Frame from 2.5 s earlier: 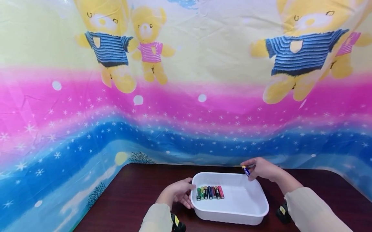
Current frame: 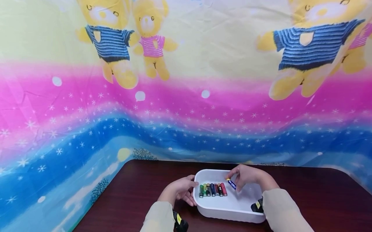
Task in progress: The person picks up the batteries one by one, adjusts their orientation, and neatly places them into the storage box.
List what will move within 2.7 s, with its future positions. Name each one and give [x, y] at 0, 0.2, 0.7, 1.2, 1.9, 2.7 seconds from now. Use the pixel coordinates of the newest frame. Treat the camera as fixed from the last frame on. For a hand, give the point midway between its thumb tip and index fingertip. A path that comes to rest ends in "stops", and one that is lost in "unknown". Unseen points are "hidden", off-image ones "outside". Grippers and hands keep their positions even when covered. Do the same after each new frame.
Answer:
right hand: [233, 186] [231, 188] [229, 191] stops

